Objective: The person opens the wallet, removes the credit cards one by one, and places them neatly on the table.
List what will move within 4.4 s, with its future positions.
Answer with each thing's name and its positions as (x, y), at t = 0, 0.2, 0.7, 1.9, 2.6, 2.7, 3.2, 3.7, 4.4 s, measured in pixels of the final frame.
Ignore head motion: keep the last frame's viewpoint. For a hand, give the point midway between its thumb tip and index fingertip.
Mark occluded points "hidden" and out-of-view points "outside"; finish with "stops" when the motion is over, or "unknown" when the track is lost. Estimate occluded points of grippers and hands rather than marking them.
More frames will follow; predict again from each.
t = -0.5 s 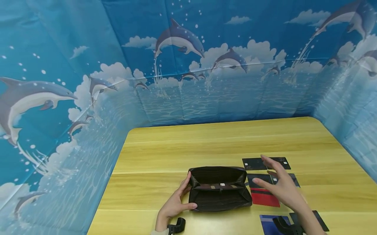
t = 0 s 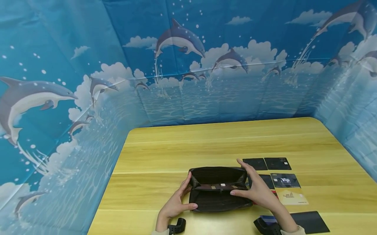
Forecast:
brown zip wallet: (220, 189) (220, 189) (220, 189) (218, 185) (219, 183) (218, 182) stops
left hand: (199, 188) (199, 188) (200, 187) (197, 182) (198, 184) (198, 184) (198, 183) stops

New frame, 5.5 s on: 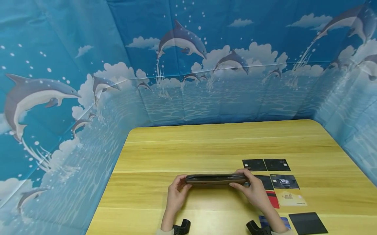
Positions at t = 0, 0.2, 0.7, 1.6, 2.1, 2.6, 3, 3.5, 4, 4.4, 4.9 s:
brown zip wallet: (216, 180) (213, 180) (212, 180) (208, 173) (208, 173) (209, 175) (209, 178) stops
left hand: (196, 181) (194, 180) (191, 179) (189, 175) (191, 173) (192, 174) (192, 177) stops

